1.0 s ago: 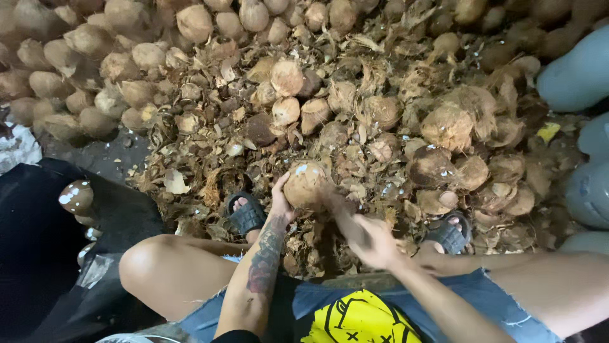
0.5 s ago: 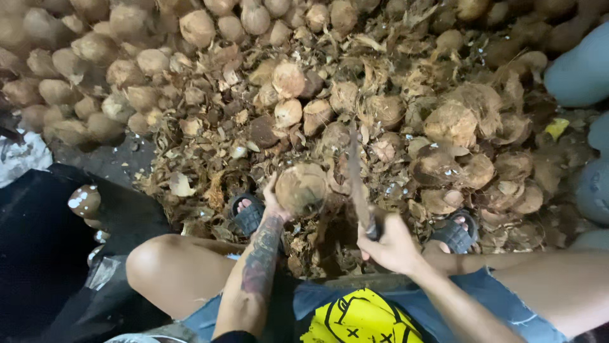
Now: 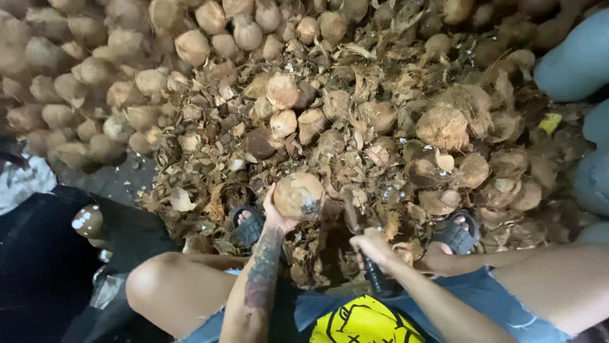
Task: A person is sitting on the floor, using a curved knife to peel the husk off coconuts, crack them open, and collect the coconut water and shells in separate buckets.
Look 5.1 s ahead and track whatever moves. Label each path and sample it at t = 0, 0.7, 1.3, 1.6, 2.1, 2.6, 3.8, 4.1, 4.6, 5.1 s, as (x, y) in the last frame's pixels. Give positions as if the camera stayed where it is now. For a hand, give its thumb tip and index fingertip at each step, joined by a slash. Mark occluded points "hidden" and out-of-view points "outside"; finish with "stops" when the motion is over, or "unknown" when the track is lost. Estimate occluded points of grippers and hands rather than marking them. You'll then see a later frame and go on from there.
curved knife with black handle: (356, 229) (421, 276) (410, 192) (357, 236) (355, 238) (401, 272) (327, 220) (341, 206) (413, 273) (367, 221)
left hand: (273, 186)/(295, 184) (273, 193)/(292, 188) (287, 192)/(301, 192) (279, 187)/(292, 185) (280, 190)/(285, 179) (274, 189)/(283, 185) (274, 181)/(289, 178) (268, 188)/(285, 181) (283, 191)/(297, 189) (277, 191)/(294, 188)
right hand: (350, 248)/(350, 250) (376, 261)/(384, 246) (363, 243)/(369, 254) (348, 252)/(348, 255) (370, 251)/(343, 248) (344, 251)/(348, 254) (331, 256)/(333, 257) (335, 234)/(337, 231) (358, 249)/(360, 247) (356, 238)/(362, 249)

